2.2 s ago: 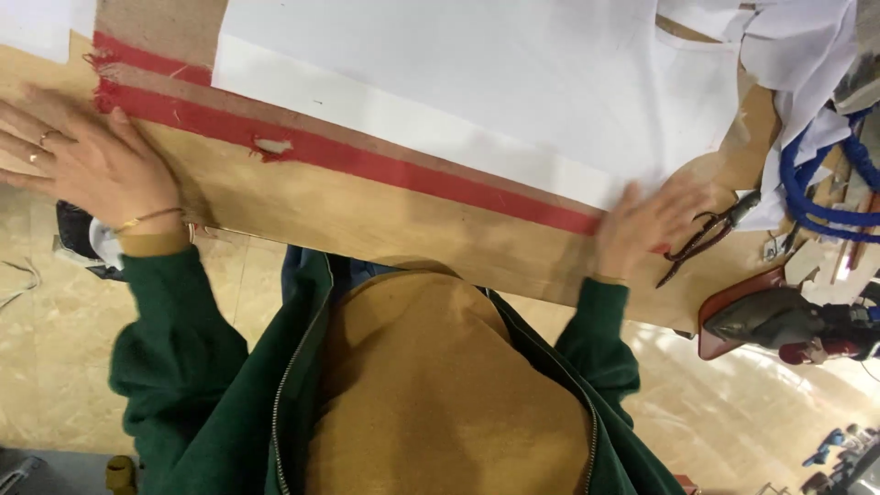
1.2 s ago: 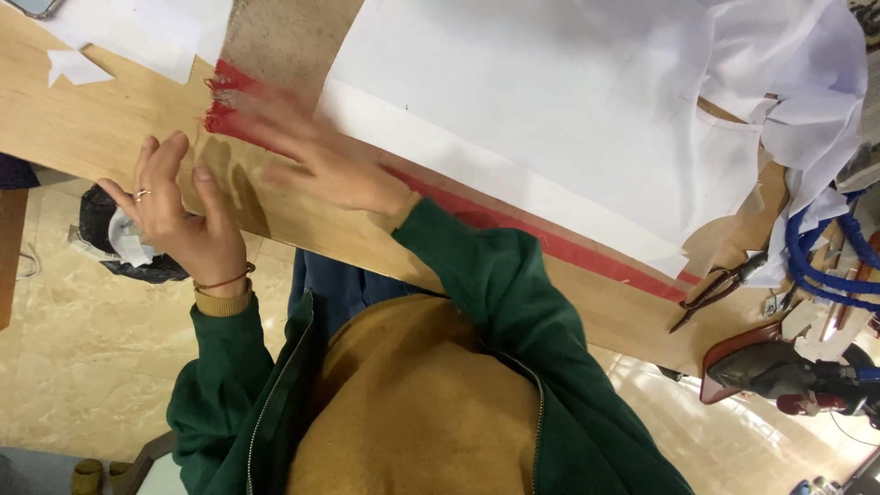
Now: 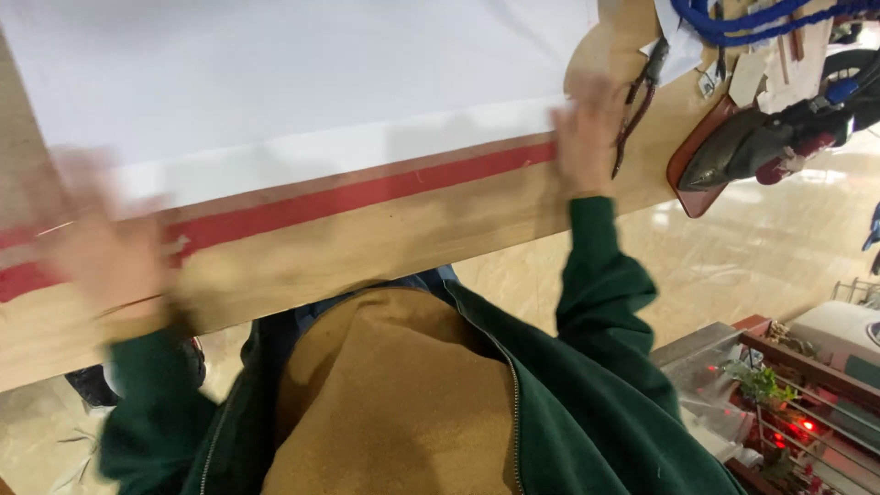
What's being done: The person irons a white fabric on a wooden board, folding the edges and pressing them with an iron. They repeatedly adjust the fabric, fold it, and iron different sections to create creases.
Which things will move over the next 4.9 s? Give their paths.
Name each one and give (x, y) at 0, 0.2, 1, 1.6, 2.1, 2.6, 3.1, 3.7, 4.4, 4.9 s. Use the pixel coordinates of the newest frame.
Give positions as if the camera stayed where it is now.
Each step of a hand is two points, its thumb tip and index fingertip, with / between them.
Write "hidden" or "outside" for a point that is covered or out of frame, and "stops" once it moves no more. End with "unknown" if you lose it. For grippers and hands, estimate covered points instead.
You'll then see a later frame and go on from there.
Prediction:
white fabric garment panel: (303, 69) (303, 69) (324, 72) (319, 67) (307, 67) (314, 57) (330, 55) (369, 58) (399, 56) (394, 63)
left hand: (157, 194)/(122, 176) (162, 231)/(143, 192) (105, 211)/(114, 197) (76, 196)/(81, 194) unknown
right hand: (550, 110)/(573, 70) (545, 134)/(548, 97) (624, 31)/outside (559, 124)/(560, 107) (575, 69)/(574, 74) (573, 71)/(586, 88) (575, 73)/(587, 88) (487, 145)/(507, 98) (514, 151)/(520, 111) (530, 149)/(539, 106)

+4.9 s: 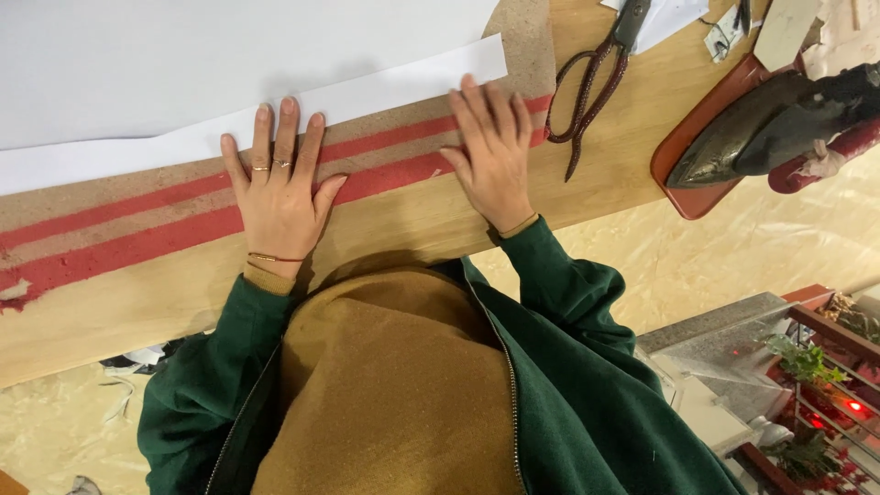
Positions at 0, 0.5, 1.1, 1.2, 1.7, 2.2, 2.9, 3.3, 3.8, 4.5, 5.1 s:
white fabric garment panel: (213, 62) (189, 90) (233, 53) (243, 49) (208, 67) (222, 65) (230, 81) (242, 79) (218, 81) stops
steam iron with red handle: (763, 133) (763, 133) (763, 133) (763, 133) (763, 133) (763, 133) (763, 133) (763, 133) (763, 133) (646, 114) (514, 83)
scissors with dark red handles: (601, 71) (601, 71) (601, 71) (627, 39) (681, 25) stops
left hand: (350, 170)/(320, 113) (350, 161)/(310, 103) (387, 167)/(349, 101) (388, 166)/(349, 101) (384, 167)/(348, 103) (382, 162)/(347, 102) (440, 155)/(423, 72) (452, 158)/(446, 72) (451, 160)/(440, 70) (453, 162)/(439, 66) (419, 173)/(354, 97)
right hand: (440, 152)/(454, 92) (449, 143)/(466, 89) (498, 109)/(517, 65) (552, 82)/(577, 40) (693, 22)/outside (395, 142)/(418, 78) (455, 133)/(480, 74) (455, 135)/(477, 77) (778, 209)/(841, 143) (668, 122)/(689, 73) (518, 115)/(588, 85)

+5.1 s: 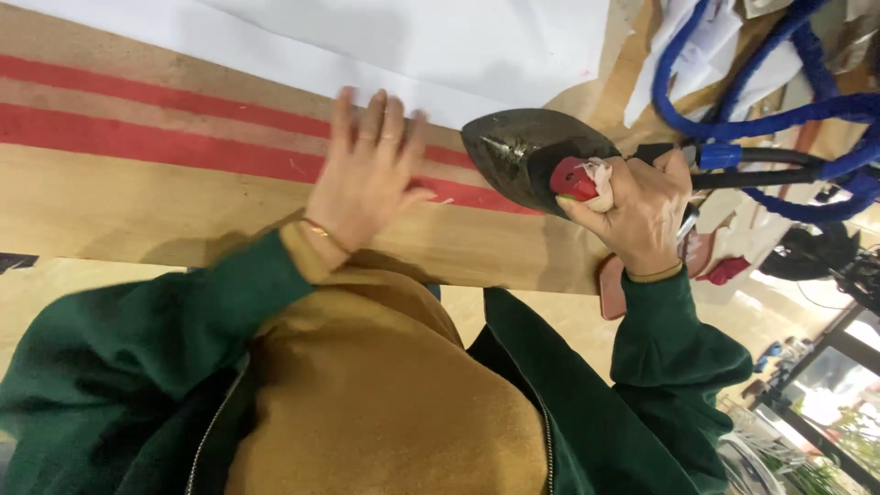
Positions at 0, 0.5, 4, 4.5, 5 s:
steam iron with red handle: (557, 165) (509, 148) (155, 83) outside outside
left hand: (444, 199)/(423, 107) (396, 187)/(370, 93) outside outside outside
right hand: (557, 193)/(617, 197) (508, 194)/(578, 181) (226, 113)/(319, 113) (48, 79)/(161, 57) outside

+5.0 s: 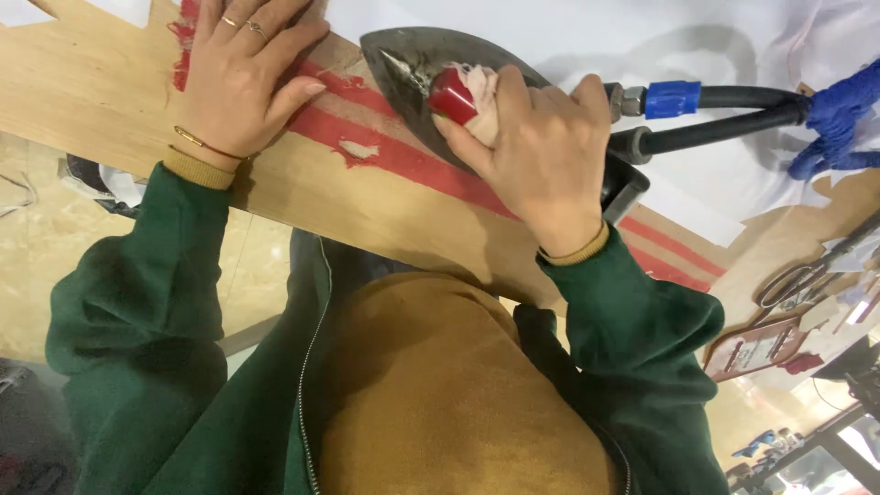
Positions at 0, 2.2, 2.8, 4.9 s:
steam iron with red handle: (461, 103) (578, 136) (722, 240) (765, 360)
left hand: (327, 81)/(326, 20) (219, 113)/(224, 111) (443, 97)/(396, 7) unknown
right hand: (437, 110)/(514, 116) (570, 153)/(629, 132) (726, 267)/(777, 272) (803, 371)/(803, 384)

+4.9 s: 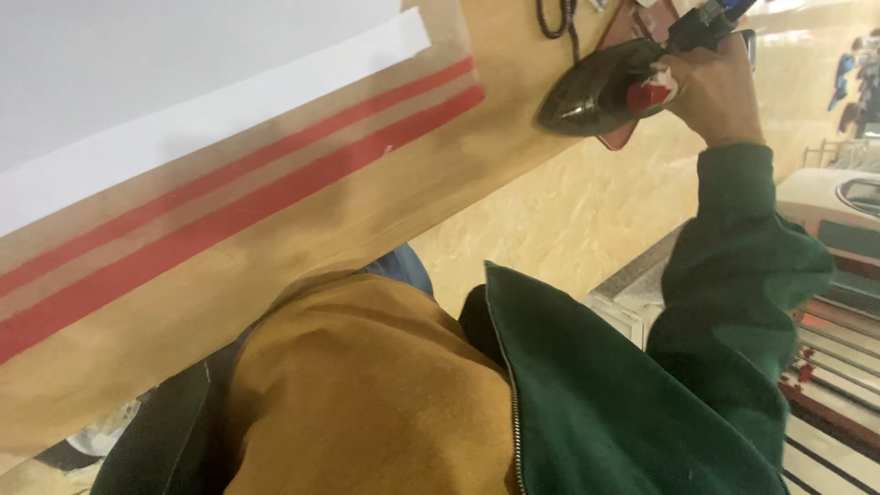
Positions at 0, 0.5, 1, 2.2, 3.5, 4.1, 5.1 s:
white fabric garment panel: (165, 76) (165, 76) (165, 76) (165, 76) (154, 73) outside (325, 250)
dark wooden pressing block: hidden (76, 113) (305, 60) hidden outside stops
right hand: (655, 63)/(662, 77) (664, 60)/(679, 67) (662, 75)/(704, 37) (340, 153)/(346, 86) (286, 136)/(260, 80) (9, 338)/outside (725, 43)/outside

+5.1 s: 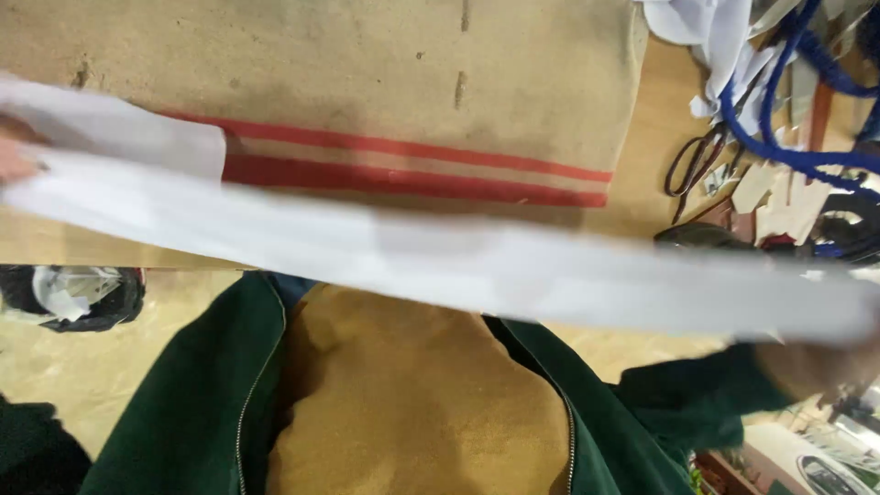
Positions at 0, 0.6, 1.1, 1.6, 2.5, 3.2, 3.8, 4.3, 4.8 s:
white fabric garment panel: (399, 247) (352, 132) (343, 138) (341, 135) (332, 153) (317, 118) (297, 116) (286, 117) (280, 121)
right hand: (825, 266)/(869, 250) (602, 102)/(618, 117) (545, 124)/(571, 82) (558, 142)/(602, 113) (521, 176)/(560, 139) (563, 126)/(571, 113) (572, 114)/(574, 115) (572, 109)/(580, 110) (589, 106)/(581, 107)

